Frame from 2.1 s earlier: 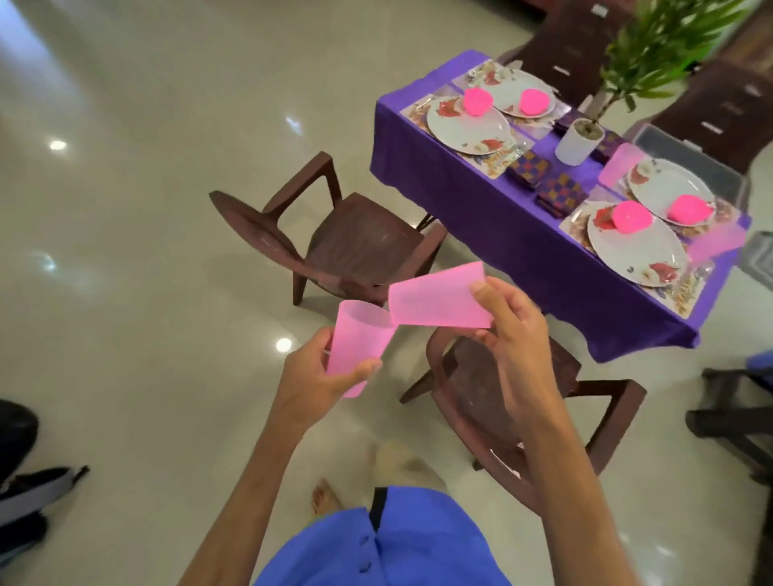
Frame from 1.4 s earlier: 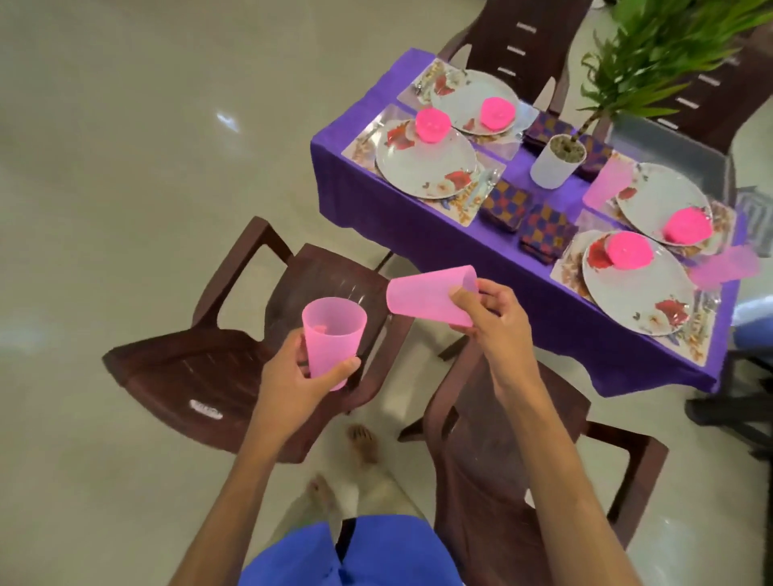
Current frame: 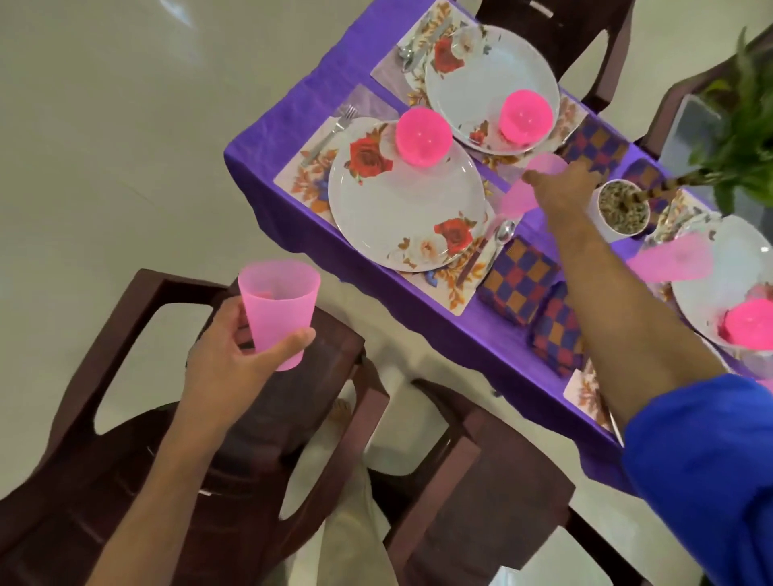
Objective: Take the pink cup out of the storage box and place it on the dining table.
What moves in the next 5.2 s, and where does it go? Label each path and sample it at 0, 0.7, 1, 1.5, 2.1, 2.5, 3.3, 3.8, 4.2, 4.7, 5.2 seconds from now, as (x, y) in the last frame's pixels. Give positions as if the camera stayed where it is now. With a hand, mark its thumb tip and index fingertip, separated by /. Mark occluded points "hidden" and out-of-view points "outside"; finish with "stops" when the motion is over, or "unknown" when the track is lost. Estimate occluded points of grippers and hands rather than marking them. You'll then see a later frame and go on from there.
pink plastic cup: (529, 187) (521, 170) (520, 171) (520, 182) stops
pink plastic cup: (279, 313) (292, 317) (300, 316) (345, 285) (385, 237) outside (397, 51) (391, 43) (389, 44) (362, 25) (367, 33)
left hand: (307, 336)/(267, 295) (323, 340)/(283, 305) (332, 339)/(289, 302) (374, 313)/(328, 266) (383, 289)/(349, 230) (303, 256)/(295, 237) (244, 253)/(241, 240) (236, 275)/(234, 263) (235, 289)/(232, 275) (242, 279)/(238, 266) (245, 275)/(243, 264)
right hand: (526, 164)/(578, 168) (517, 167)/(553, 146) (523, 176)/(551, 143) (438, 183)/(453, 164) (394, 239)/(407, 194) outside (390, 38)/(419, 23) (381, 25)/(417, 16) (377, 32)/(415, 1) (353, 17)/outside (372, 38)/outside

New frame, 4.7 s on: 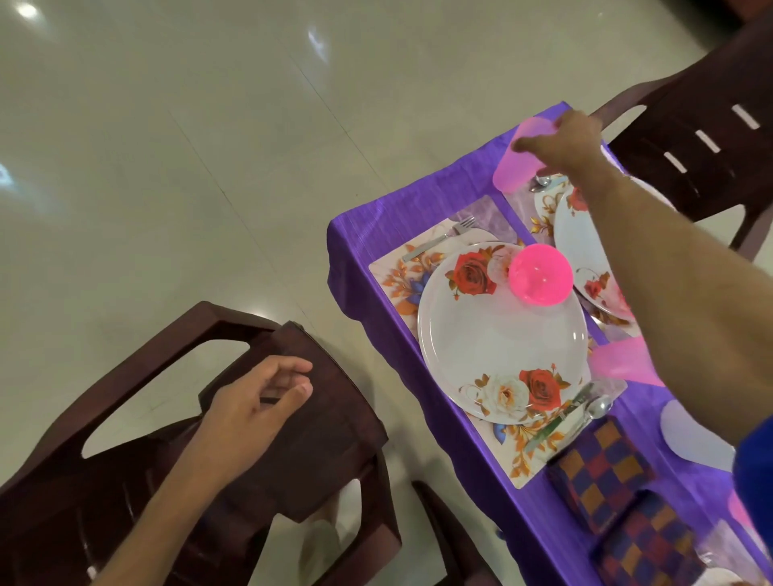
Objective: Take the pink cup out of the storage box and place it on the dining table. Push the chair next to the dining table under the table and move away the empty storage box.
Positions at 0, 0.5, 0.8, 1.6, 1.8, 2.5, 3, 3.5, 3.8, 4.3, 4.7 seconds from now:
pink plastic cup: (522, 155) (524, 164) (526, 167) (525, 178) stops
brown plastic armchair: (242, 495) (242, 495) (242, 495) (242, 495) (242, 495) (222, 465) (244, 438) (244, 436) (244, 440) (244, 407) (244, 407)
brown plastic armchair: (453, 550) (453, 550) (453, 550) (453, 550) (453, 550) (453, 550) (453, 550) (453, 550) (453, 550) (453, 550) outside
left hand: (308, 389)/(309, 371) (312, 387)/(314, 370) (306, 401)/(310, 382) outside outside outside outside outside outside outside outside
right hand: (516, 145)/(556, 130) (528, 171)/(551, 128) (520, 178)/(568, 122) outside outside outside outside outside outside outside outside

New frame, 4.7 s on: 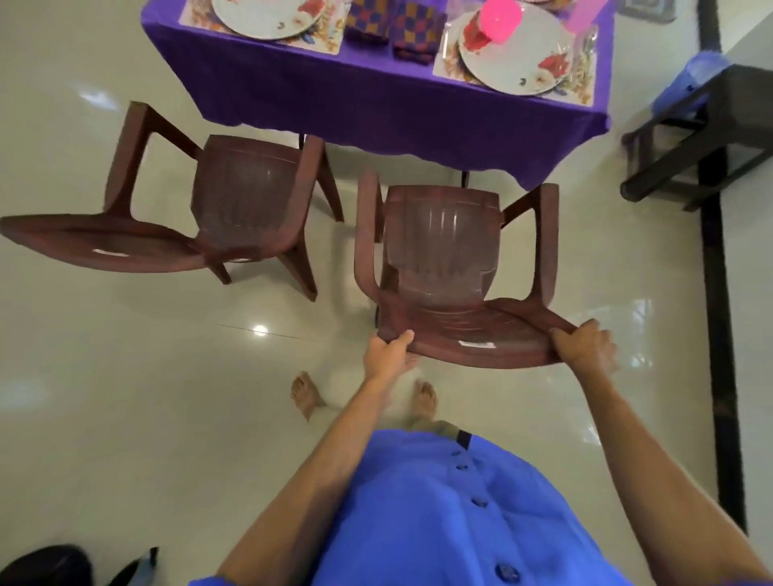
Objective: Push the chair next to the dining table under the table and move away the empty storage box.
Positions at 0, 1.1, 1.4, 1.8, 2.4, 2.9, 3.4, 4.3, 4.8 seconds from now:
brown plastic armchair: (449, 278) (436, 244) (435, 243) (436, 247) (436, 251) (425, 261) stops
left hand: (413, 334)/(406, 336) (358, 282)/(356, 290) (360, 282)/(357, 293) (364, 284)/(363, 295) (362, 282)/(343, 294) (477, 280)/(469, 266) (633, 205)/(625, 202) outside outside
right hand: (557, 336)/(581, 341) (550, 333)/(545, 324) (552, 332)/(555, 324) (558, 332)/(557, 322) (564, 332)/(560, 314) (623, 288)/(613, 284) outside/(756, 173) outside outside

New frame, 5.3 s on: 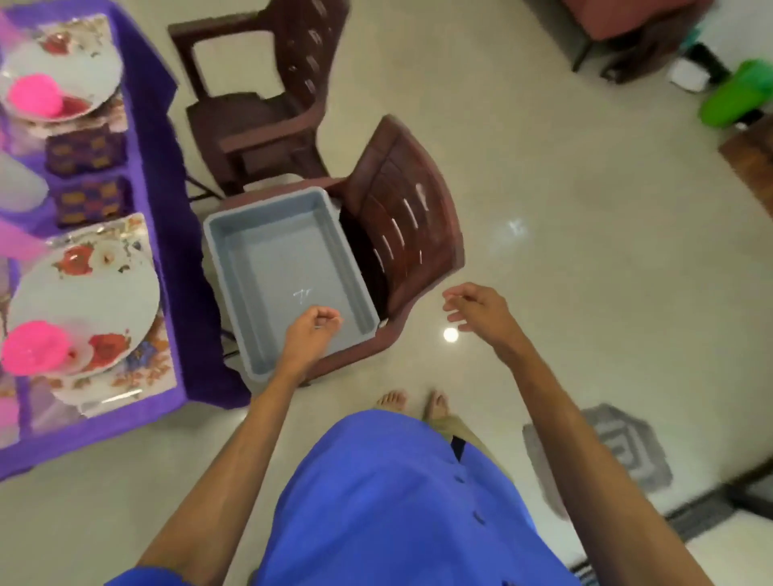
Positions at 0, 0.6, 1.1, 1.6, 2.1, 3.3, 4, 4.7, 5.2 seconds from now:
gray plastic storage box: (287, 280) (287, 280) (283, 264) (277, 262) (280, 267) outside outside outside outside
left hand: (337, 319)/(337, 318) (280, 365)/(278, 364) (251, 358)/(235, 362) (246, 365)/(233, 359) (285, 398)/(271, 396) outside outside outside outside
right hand: (456, 302)/(446, 300) (373, 284)/(375, 273) (367, 290)/(378, 274) (361, 278)/(356, 269) (379, 259)/(371, 255) outside outside outside outside

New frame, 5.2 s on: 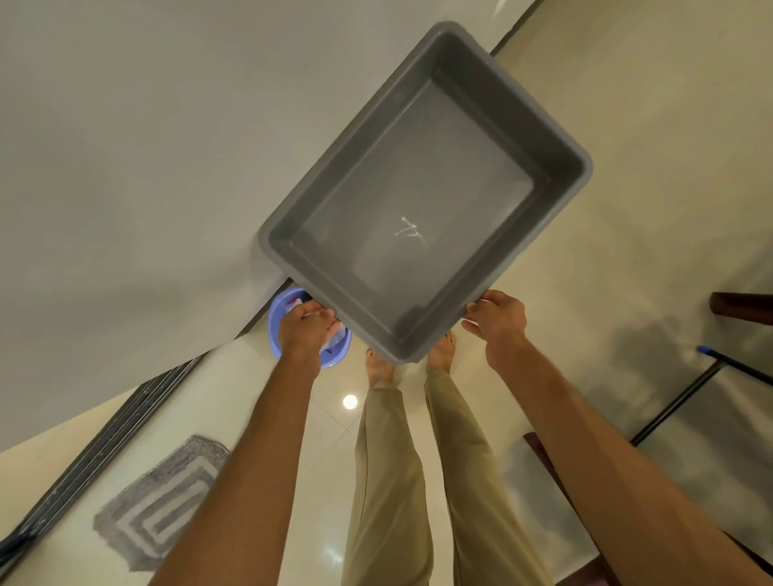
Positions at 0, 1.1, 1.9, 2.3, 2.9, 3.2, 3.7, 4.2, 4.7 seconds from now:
left hand: (309, 302)/(326, 311) (395, 501)/(398, 493) outside outside outside outside outside outside outside
right hand: (471, 308)/(472, 298) outside/(710, 569) outside outside outside outside outside outside outside

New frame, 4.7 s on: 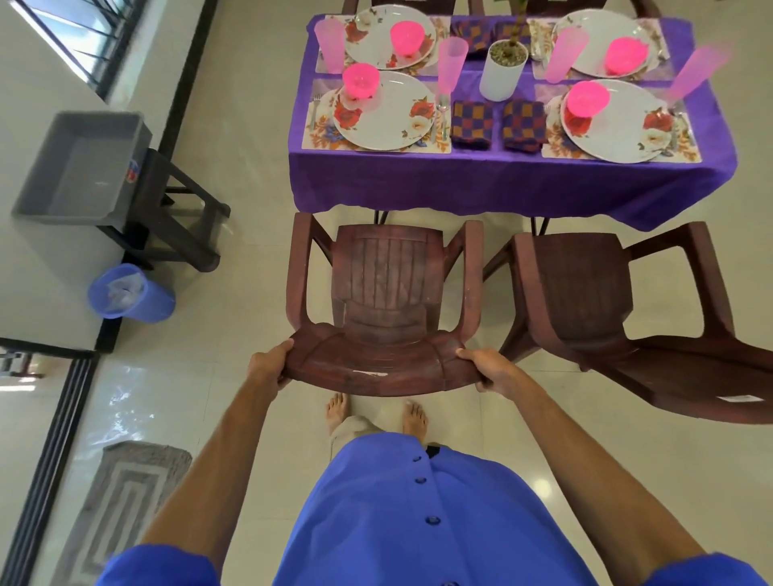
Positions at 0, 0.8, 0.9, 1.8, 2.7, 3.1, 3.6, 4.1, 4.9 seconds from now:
brown plastic armchair: (606, 324) (606, 324) (606, 324) (595, 314) (590, 302) stops
left hand: (296, 344)/(288, 358) (297, 366)/(304, 388) (323, 355)/(328, 375) (677, 409)/(668, 418) (636, 381)/(627, 388) (643, 384)/(634, 390) (652, 388)/(635, 393) (653, 388)/(650, 395) (653, 391)/(655, 405)
right hand: (460, 355)/(464, 363) (481, 364)/(478, 368) (501, 367)/(497, 368) outside outside outside outside outside outside

